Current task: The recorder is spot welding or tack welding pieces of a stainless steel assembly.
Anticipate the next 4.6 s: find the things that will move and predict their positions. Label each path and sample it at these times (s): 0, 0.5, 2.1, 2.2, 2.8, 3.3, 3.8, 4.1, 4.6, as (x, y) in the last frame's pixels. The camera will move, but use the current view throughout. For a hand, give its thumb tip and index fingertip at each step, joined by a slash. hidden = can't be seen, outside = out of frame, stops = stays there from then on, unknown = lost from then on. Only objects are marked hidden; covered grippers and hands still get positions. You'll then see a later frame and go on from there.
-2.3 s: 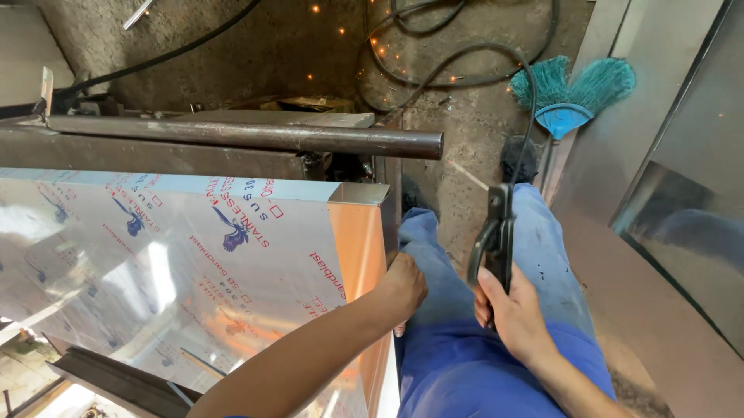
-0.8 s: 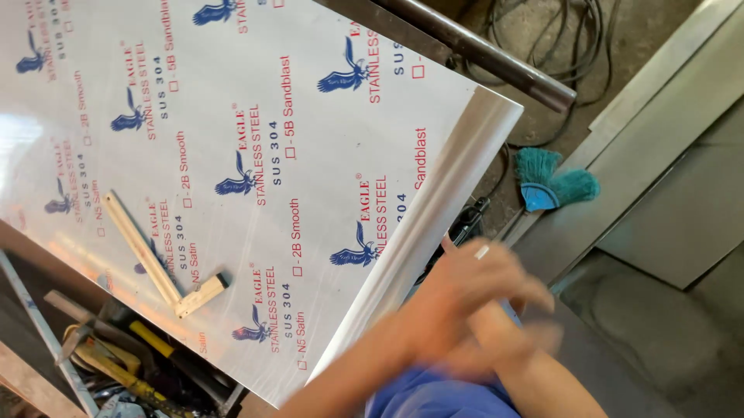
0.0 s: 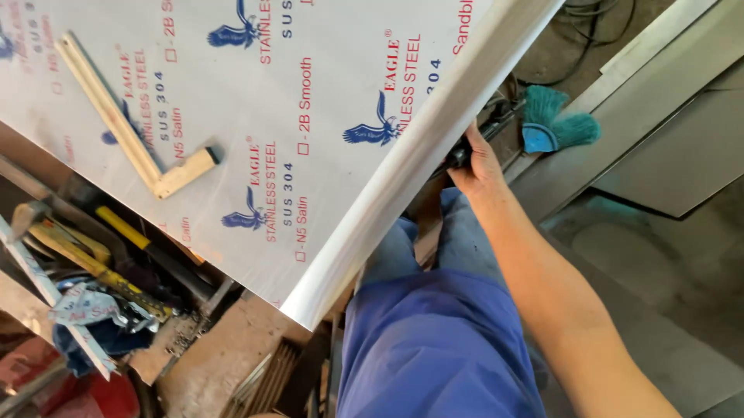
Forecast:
black electrode holder with welding rod: (482, 131) (490, 163) (490, 210) (490, 209) (536, 136) (557, 103) (540, 107) (543, 110) (573, 100)
right hand: (470, 119)/(454, 115) (472, 156)/(459, 156) (476, 201)/(458, 205) (476, 200)/(458, 204) (499, 142)/(493, 141) (508, 119)/(492, 98) (489, 127)/(486, 119) (494, 126)/(491, 119) (519, 124)/(520, 109)

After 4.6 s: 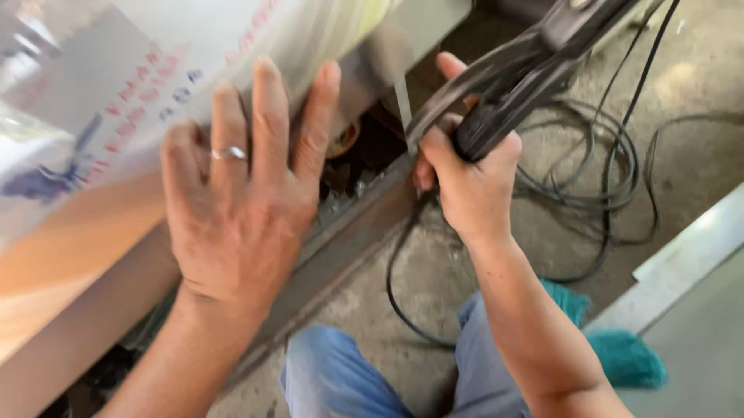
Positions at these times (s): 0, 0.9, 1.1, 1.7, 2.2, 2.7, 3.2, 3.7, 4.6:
black electrode holder with welding rod: (520, 81) (411, 89) (485, 119) (514, 179) (523, 177) (501, 178) (484, 185) (476, 187) (472, 200)
left hand: (277, 132)/(319, 64) (297, 136)/(326, 87) (283, 131)/(335, 77) (290, 114)/(372, 55) (299, 110)/(403, 47) (292, 110)/(388, 36) (296, 111)/(387, 46) (294, 107)/(382, 35) (276, 126)/(386, 61)
right hand: (423, 128)/(427, 100) (390, 143)/(443, 58) (467, 177)/(460, 134) (496, 223)/(541, 150) (506, 219)/(549, 151) (491, 218)/(546, 155) (476, 226)/(525, 164) (471, 224)/(518, 161) (467, 241)/(511, 180)

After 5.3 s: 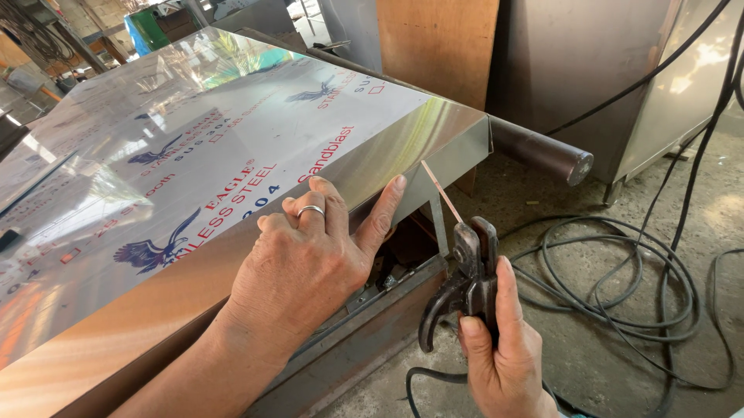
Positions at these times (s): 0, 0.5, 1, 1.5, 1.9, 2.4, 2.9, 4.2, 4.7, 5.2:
black electrode holder with welding rod: (473, 281) (470, 280) (488, 290) (479, 265) (480, 258) (477, 265) (493, 282) (466, 278) (462, 292) (459, 291)
left hand: (324, 219)/(393, 173) (330, 220)/(378, 172) (313, 216)/(393, 172) (330, 204)/(392, 159) (343, 203)/(394, 156) (349, 208)/(352, 179) (318, 206)/(398, 161) (301, 225)/(352, 185) (312, 248)/(357, 200) (316, 248)/(357, 199)
right hand: (471, 321)/(509, 265) (472, 315)/(507, 257) (483, 325)/(525, 269) (470, 305)/(515, 248) (468, 301)/(516, 245) (470, 302)/(511, 247) (483, 319)/(526, 268) (458, 314)/(502, 260) (457, 324)/(492, 274) (453, 323)/(490, 273)

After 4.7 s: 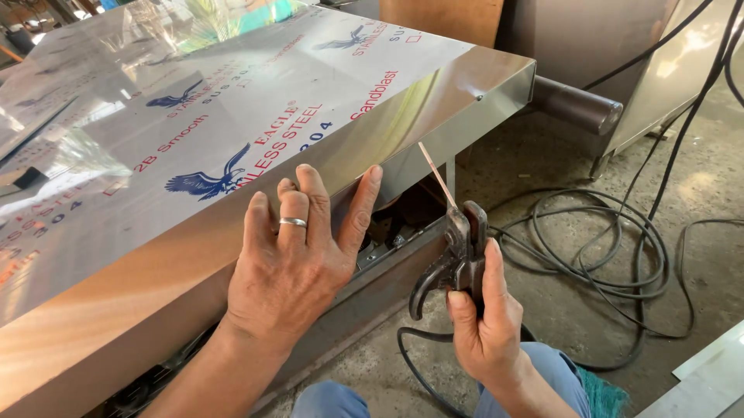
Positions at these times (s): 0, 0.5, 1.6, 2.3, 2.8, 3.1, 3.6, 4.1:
black electrode holder with welding rod: (464, 261) (461, 260) (462, 258) (466, 259) (465, 258) (473, 267) (481, 260) (484, 277)
left hand: (321, 213)/(370, 164) (325, 212)/(369, 163) (327, 213)/(367, 163) (326, 214)/(367, 163) (332, 211)/(356, 164) (328, 210)/(367, 159) (304, 199)/(365, 155) (265, 223)/(315, 186)
right hand: (457, 292)/(495, 244) (453, 290)/(493, 242) (456, 293)/(493, 241) (457, 293)/(496, 241) (457, 291)/(495, 239) (461, 297)/(490, 257) (469, 293)/(508, 244) (468, 312)/(525, 259)

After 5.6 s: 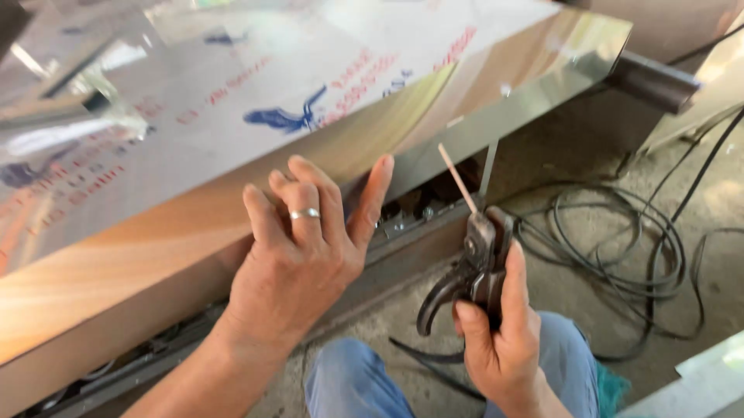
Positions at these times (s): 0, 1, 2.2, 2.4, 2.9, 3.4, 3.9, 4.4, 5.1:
black electrode holder with welding rod: (479, 273) (476, 267) (488, 278) (487, 279) (486, 279) (470, 279) (466, 293) (455, 300) (448, 297)
left hand: (322, 204)/(382, 148) (327, 207)/(385, 156) (325, 206)/(385, 153) (323, 206)/(387, 154) (300, 208)/(346, 170) (276, 212)/(322, 182) (273, 225)/(339, 186) (275, 239)/(351, 183) (281, 238)/(349, 186)
right hand: (470, 301)/(520, 244) (458, 300)/(511, 244) (469, 306)/(524, 247) (470, 307)/(525, 248) (463, 313)/(519, 245) (450, 317)/(510, 255) (451, 324)/(507, 268) (444, 335)/(489, 273) (435, 325)/(481, 265)

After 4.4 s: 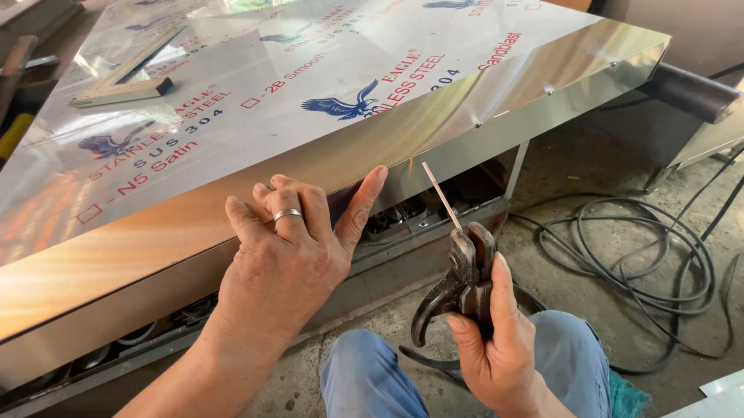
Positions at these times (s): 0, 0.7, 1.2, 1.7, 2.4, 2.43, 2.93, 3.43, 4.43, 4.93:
black electrode holder with welding rod: (467, 282) (461, 278) (460, 274) (459, 276) (459, 273) (459, 273) (456, 271) (496, 286) (498, 274) hidden
left hand: (306, 211)/(377, 163) (311, 210)/(375, 166) (309, 209)/(376, 166) (308, 211)/(375, 166) (309, 211)/(373, 164) (310, 212)/(373, 165) (312, 210)/(361, 160) (312, 215)/(376, 168) (304, 216)/(331, 182) (315, 162)/(314, 138)
right hand: (456, 315)/(502, 258) (447, 305)/(494, 249) (448, 303)/(495, 246) (446, 305)/(494, 247) (448, 303)/(497, 245) (448, 303)/(496, 245) (443, 297)/(486, 229) (481, 315)/(530, 258) (496, 284)/(489, 237) (467, 277)/(460, 240)

